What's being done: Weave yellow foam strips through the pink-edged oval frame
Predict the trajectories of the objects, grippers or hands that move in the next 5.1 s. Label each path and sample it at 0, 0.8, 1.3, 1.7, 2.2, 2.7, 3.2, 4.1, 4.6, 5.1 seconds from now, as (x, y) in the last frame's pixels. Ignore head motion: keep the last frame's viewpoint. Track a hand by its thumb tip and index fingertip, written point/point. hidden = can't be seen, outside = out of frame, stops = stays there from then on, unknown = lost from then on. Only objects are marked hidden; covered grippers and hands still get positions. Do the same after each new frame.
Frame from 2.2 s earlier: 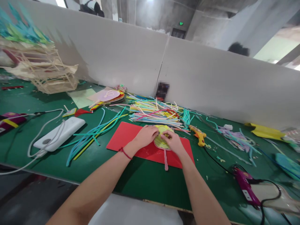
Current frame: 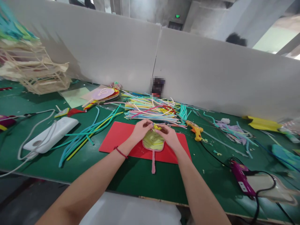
small twisted yellow strip piece: (157, 128) (155, 124) (155, 124) (154, 124) (155, 124) (154, 124) (156, 126) (156, 126) (155, 122) (167, 120)
left hand: (153, 124)/(153, 125) (156, 126)/(153, 127) (156, 126)/(153, 127) (156, 126)/(152, 128) (156, 127)/(152, 130) (156, 128)/(152, 131) (152, 123)/(154, 129) (155, 126)/(152, 131) (154, 124)/(154, 125) (149, 127)/(145, 125)
right hand: (156, 130)/(156, 127) (158, 129)/(158, 127) (157, 127)/(159, 126) (156, 128)/(157, 126) (158, 127)/(159, 128) (159, 126)/(159, 130) (160, 126)/(162, 130) (159, 127)/(161, 131) (158, 127)/(157, 129) (166, 124)/(168, 124)

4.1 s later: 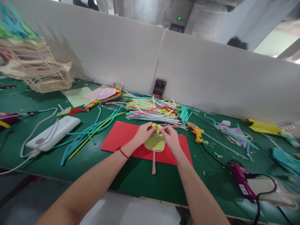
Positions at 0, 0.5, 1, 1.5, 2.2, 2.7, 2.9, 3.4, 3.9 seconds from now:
yellow woven fan with pink edge and handle: (155, 142) (155, 142) (155, 142) (155, 138) (156, 133) (159, 133) (159, 132) (161, 132) (159, 131)
small twisted yellow strip piece: (157, 127) (157, 123) (169, 121) (163, 122) (160, 127) (161, 127) (162, 126) (162, 127) (162, 125)
left hand: (157, 127)/(154, 131) (156, 125)/(155, 126) (150, 128)/(146, 126) (150, 126)/(147, 123) (150, 120)/(148, 120) (159, 128)/(155, 119) (159, 129)/(154, 119) (158, 128)/(158, 123) (153, 123)/(156, 122)
right hand: (160, 128)/(162, 131) (160, 128)/(159, 129) (168, 125)/(169, 125) (167, 126)/(168, 125) (169, 124)/(170, 121) (165, 126)/(172, 117) (166, 125)/(168, 117) (167, 124)/(169, 120) (175, 124)/(173, 125)

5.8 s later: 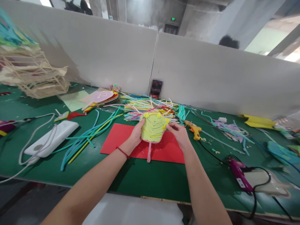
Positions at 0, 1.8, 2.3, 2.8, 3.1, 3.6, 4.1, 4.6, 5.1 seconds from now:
yellow woven fan with pink edge and handle: (153, 129) (148, 118) (149, 118) (150, 119) (154, 125) (155, 126) (158, 129) (160, 124) (158, 129)
small twisted yellow strip piece: (165, 124) (157, 125) (159, 125) (161, 124) (162, 124) (159, 127) (159, 131) (159, 129) (159, 125)
left hand: (145, 119)/(151, 118) (136, 115)/(143, 112) (137, 116)/(144, 112) (139, 115)/(145, 113) (144, 117)/(148, 116) (156, 128)/(155, 120) (158, 129)/(157, 122) (157, 133)/(156, 126) (153, 125)/(153, 124)
right hand: (166, 126)/(166, 126) (158, 127)/(159, 130) unknown

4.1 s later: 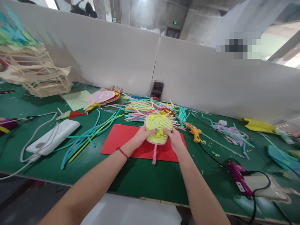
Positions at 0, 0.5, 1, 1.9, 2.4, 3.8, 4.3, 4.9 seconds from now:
small twisted yellow strip piece: (159, 133) (159, 130) (160, 126) (158, 127) (159, 125) (157, 127) (153, 131) (155, 131)
left hand: (158, 131)/(158, 123) (157, 134)/(156, 127) (153, 127)/(153, 126) (155, 126)/(151, 119) (153, 125)/(151, 121) (154, 126)/(153, 120) (154, 125)/(150, 119) (155, 127)/(152, 119)
right hand: (163, 128)/(163, 124) (165, 127)/(166, 120) (167, 125)/(164, 122) (162, 127)/(163, 121) (164, 126)/(166, 120) (163, 128)/(165, 120) (155, 135)/(156, 124) (158, 130)/(159, 123)

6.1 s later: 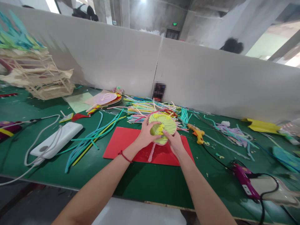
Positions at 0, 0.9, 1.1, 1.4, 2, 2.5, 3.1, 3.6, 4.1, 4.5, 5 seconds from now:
yellow woven fan with pink edge and handle: (162, 129) (162, 131) (162, 131) (163, 131) (166, 129) (161, 128) (157, 124) (158, 125) stops
small twisted yellow strip piece: (160, 130) (161, 132) (160, 133) (162, 133) (164, 131) (161, 129) (158, 126) (166, 123) (160, 130) (163, 129) (162, 128)
left hand: (162, 137)/(160, 124) (160, 130)/(153, 117) (160, 131)/(154, 117) (161, 132)/(154, 117) (165, 137)/(163, 128) (160, 130)/(158, 125) (154, 124)/(155, 123) (154, 124)/(155, 123) (154, 123)/(158, 122) (159, 129)/(158, 124) (159, 129)/(157, 124)
right hand: (164, 131)/(165, 123) (161, 133)/(164, 124) (163, 130)/(164, 124) (163, 130)/(165, 124) (166, 128)/(169, 123) (165, 128)/(165, 123) (161, 131)/(162, 131) (167, 128)/(169, 127) (165, 132)/(165, 129) (167, 129)/(167, 126) (166, 129)/(166, 127)

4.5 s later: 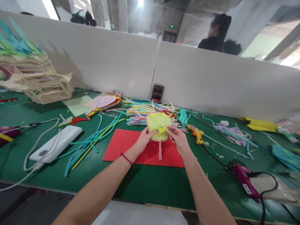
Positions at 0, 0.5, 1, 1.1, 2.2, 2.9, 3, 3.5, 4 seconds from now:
small twisted yellow strip piece: (163, 130) (161, 130) (159, 131) (159, 131) (158, 134) (160, 132) (160, 132) (157, 132) (154, 133)
left hand: (158, 130)/(157, 125) (158, 130)/(157, 125) (156, 128)/(157, 125) (156, 127)/(156, 125) (152, 125)/(157, 124) (159, 132)/(159, 127) (159, 132)/(159, 127) (151, 123)/(157, 122) (155, 128)/(156, 124)
right hand: (167, 131)/(167, 128) (165, 130)/(166, 128) (163, 132)/(163, 128) (163, 132)/(163, 128) (164, 133)/(164, 132) (169, 128)/(169, 128) (169, 128)/(168, 128) (162, 132)/(163, 133) (160, 133)/(160, 136)

